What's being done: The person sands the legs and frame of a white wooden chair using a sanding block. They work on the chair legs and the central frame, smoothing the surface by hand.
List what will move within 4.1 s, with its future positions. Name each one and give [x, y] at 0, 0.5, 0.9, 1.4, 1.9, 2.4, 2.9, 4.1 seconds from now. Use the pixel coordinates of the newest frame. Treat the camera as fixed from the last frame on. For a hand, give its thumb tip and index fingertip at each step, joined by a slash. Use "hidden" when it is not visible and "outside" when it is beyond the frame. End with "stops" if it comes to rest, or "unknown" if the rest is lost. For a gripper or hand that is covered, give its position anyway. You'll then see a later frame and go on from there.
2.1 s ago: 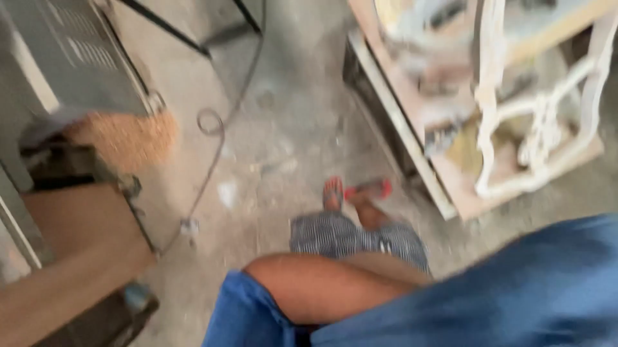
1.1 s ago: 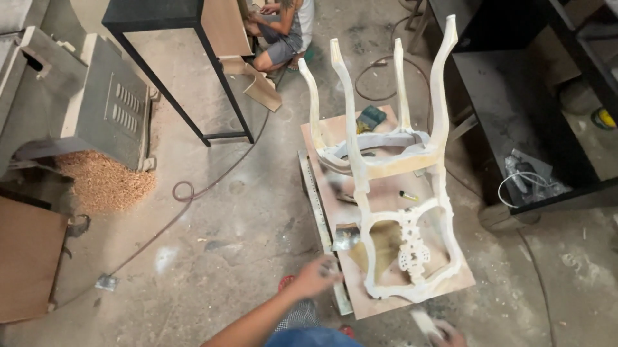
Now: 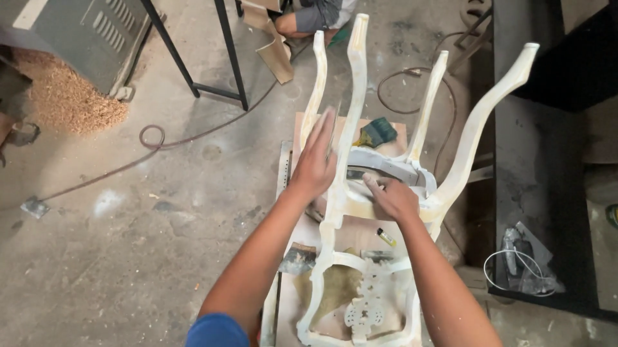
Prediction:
pale sanding block: [331, 130] [357, 67] [356, 41] [362, 16] [355, 16] [358, 23] [335, 24] [291, 16]
left hand: [329, 151]/[334, 113] [354, 88]/[370, 45] [332, 71]/[362, 52] [347, 28]/[367, 33] [336, 28]/[366, 28] [334, 37]/[372, 34] [317, 37]/[347, 35] [277, 27]/[308, 18]
right hand: [363, 177]/[374, 189] [364, 177]/[377, 189] [368, 180]/[381, 186] [366, 174]/[380, 177] [368, 172]/[382, 179] [372, 175]/[383, 180] [320, 79]/[333, 77] [301, 89]/[310, 88]

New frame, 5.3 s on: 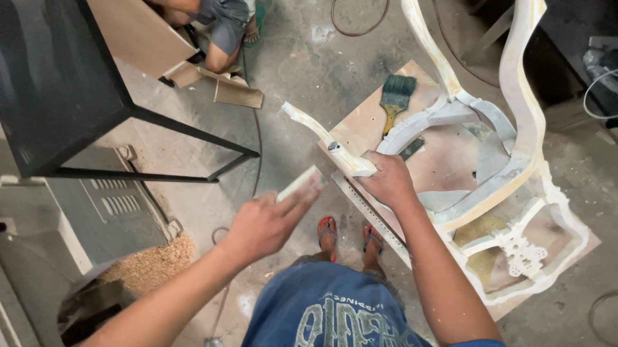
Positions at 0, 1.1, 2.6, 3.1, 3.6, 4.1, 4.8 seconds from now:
pale sanding block: [299, 185] [331, 164] [342, 157] [335, 165] [358, 165] [342, 150] [366, 169]
left hand: [293, 214]/[315, 188] [325, 187]/[349, 159] [339, 181]/[357, 150] [331, 202]/[347, 158] [360, 192]/[369, 158] [338, 178]/[353, 139] [350, 195]/[380, 161]
right hand: [357, 174]/[360, 166] [355, 173]/[360, 163] [355, 171]/[360, 164] [355, 171]/[358, 167] [360, 174]/[362, 166] [358, 174]/[358, 150] [361, 176]/[359, 148]

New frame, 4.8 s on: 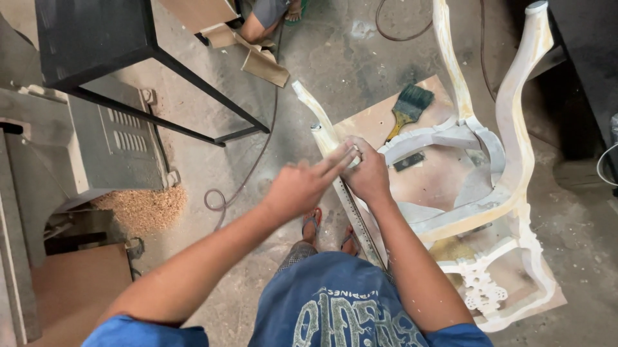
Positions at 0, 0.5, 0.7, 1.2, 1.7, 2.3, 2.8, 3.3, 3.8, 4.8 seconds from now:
pale sanding block: [339, 158] [326, 145] [323, 134] [325, 138] [343, 170] [363, 156] [330, 146] [325, 147] [339, 162] [336, 156]
small dark sandpaper piece: hidden hidden hidden hidden hidden [325, 131] [305, 128] [301, 129] [296, 123] [297, 118]
left hand: [318, 178]/[354, 154] [311, 166]/[341, 145] [307, 156]/[340, 131] [313, 161]/[329, 142] [326, 196]/[353, 179] [344, 123]/[347, 106] [323, 112]/[333, 112] stops
right hand: [339, 166]/[344, 140] [335, 162]/[344, 139] [337, 163]/[346, 139] [338, 165]/[345, 139] [337, 186]/[366, 131] [356, 165]/[363, 148] [331, 162]/[325, 142] [325, 164]/[318, 144] [336, 173]/[330, 150] [330, 170]/[327, 146]

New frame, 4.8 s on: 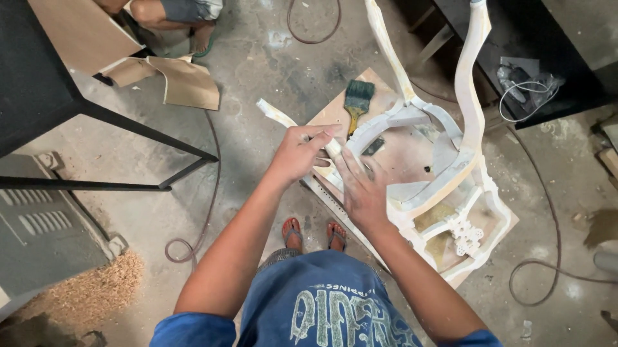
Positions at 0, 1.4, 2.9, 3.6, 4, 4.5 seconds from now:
pale sanding block: [350, 164] [347, 165] [347, 166] [363, 182] [348, 167] [363, 186]
right hand: [347, 179]/[338, 158] [349, 173]/[338, 152] [341, 181]/[333, 161] [364, 197]/[358, 176] [349, 173]/[340, 157] [362, 201]/[353, 185]

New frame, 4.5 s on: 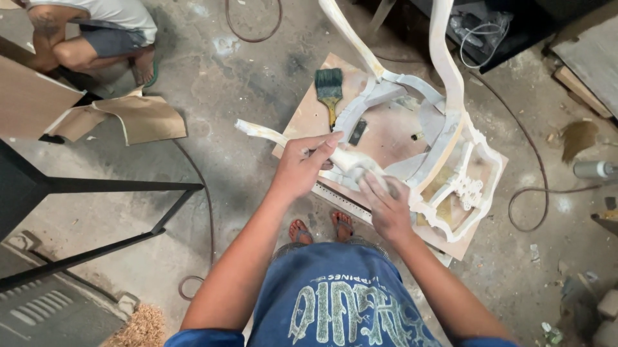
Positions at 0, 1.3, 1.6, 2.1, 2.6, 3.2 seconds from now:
pale sanding block: [372, 180] [369, 166] [368, 165] [357, 158] [365, 165] [354, 164]
right hand: [375, 195]/[362, 182] [374, 178]/[361, 163] [375, 179]/[358, 163] [367, 173]/[343, 156] [366, 178]/[350, 162] [355, 183]/[342, 160]

